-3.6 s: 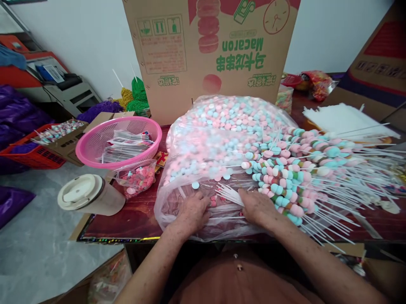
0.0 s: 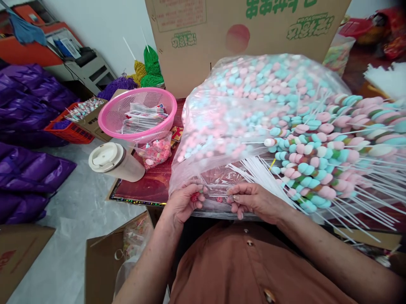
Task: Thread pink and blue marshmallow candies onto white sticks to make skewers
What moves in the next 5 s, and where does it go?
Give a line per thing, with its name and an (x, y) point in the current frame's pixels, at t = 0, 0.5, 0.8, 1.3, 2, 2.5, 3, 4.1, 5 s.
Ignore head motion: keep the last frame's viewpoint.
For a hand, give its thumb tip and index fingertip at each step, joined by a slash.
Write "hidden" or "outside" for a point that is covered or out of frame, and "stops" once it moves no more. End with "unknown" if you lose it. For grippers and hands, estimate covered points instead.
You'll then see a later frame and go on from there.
bunch of white sticks: (261, 176) (261, 176) (261, 176) (261, 176) (261, 176) (261, 176) (261, 176) (252, 157) (230, 155)
handful of small red-pink candies: (195, 198) (203, 194) (208, 192) (217, 188) (145, 147) hidden hidden hidden hidden
left hand: (204, 185)/(203, 184) (220, 198)/(217, 200) (218, 192)/(214, 196) (222, 176)/(225, 183) (139, 136)/(138, 134) (134, 138)/(138, 135) unknown
right hand: (231, 198)/(230, 196) (233, 198)/(233, 189) (232, 194)/(232, 187) (228, 184)/(219, 186) (164, 147)/(157, 148) (161, 153)/(159, 154) (226, 165)/(225, 169) (242, 172)/(237, 156) (218, 174)/(215, 147)

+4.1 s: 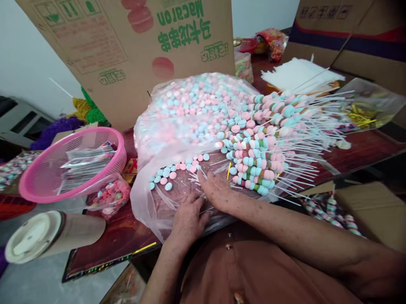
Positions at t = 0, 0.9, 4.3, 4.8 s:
bunch of white sticks: (202, 174) (178, 179) hidden (207, 198)
left hand: (208, 213)/(208, 202) (192, 212)/(196, 207) unknown
right hand: (206, 186)/(198, 171) (183, 197)/(174, 172) unknown

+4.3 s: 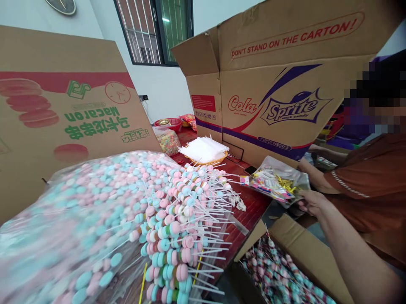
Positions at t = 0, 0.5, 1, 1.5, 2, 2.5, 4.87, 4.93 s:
crumpled white tissue: (240, 203) (240, 203) hidden hidden hidden hidden (253, 206) (252, 219)

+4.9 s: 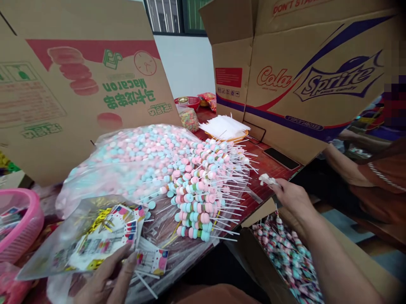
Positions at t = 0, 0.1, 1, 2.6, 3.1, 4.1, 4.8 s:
crumpled white tissue: (268, 180) (267, 188) (139, 250) hidden (251, 170) stops
clear candy wrapper with colorful printed top: (151, 258) (151, 258) (151, 258) (151, 258) (141, 269) (140, 238) (143, 242)
pink and blue marshmallow skewer: hidden hidden hidden hidden hidden (190, 202) (172, 217)
right hand: (271, 186)/(270, 186) (271, 195)/(268, 192) (137, 262)/(127, 242) (198, 213)/(195, 216) (138, 257)/(153, 262) (213, 192)/(211, 195) (204, 213)/(188, 212)

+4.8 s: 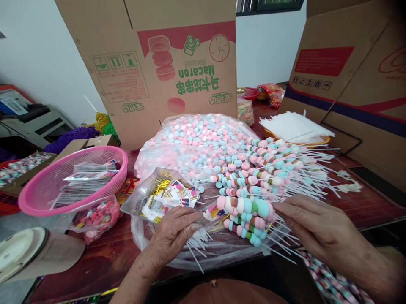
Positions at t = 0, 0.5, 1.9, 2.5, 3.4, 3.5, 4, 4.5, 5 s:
clear candy wrapper with colorful printed top: (208, 216) (210, 222) (222, 230) (190, 217) (184, 213) (188, 215) (196, 213) (187, 212) (184, 213)
pink and blue marshmallow skewer: (245, 206) (249, 226) (231, 231) (200, 222) (192, 218) (196, 217) (199, 217) (191, 216) (188, 217)
left hand: (194, 227)/(203, 216) (196, 223)/(205, 216) (236, 262)/(240, 220) (178, 186)/(187, 191) (164, 189)/(175, 190) (168, 189)/(180, 191) (183, 189)/(199, 196) (165, 188)/(186, 196) (169, 190)/(175, 193)
right hand: (290, 216)/(271, 208) (293, 230)/(273, 223) (252, 235)/(241, 241) (224, 241)/(213, 243) (226, 234)/(215, 229) (224, 233)/(214, 230) (216, 233)/(204, 225) (213, 236)/(206, 239) (221, 237)/(209, 231)

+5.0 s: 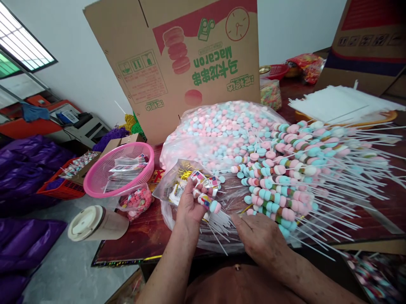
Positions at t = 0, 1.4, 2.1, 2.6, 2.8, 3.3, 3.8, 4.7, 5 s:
clear candy wrapper with colorful printed top: (206, 200) (203, 201) (208, 200) (204, 200) (208, 200) (206, 198) (206, 198) (206, 200) (214, 198)
left hand: (191, 178)/(196, 181) (193, 175)/(197, 182) (189, 176)/(198, 182) (184, 175)/(197, 178) (191, 178)/(204, 181) (187, 175)/(203, 184) (190, 174)/(198, 176) (193, 179)/(205, 186) (206, 180)/(214, 184)
right hand: (244, 223)/(231, 217) (227, 220)/(227, 231) (241, 218)/(239, 225) (239, 224)/(234, 232) (236, 219)/(232, 226) (242, 220)/(239, 226) (241, 218)/(240, 229) (233, 218)/(227, 210) (228, 210)/(217, 201)

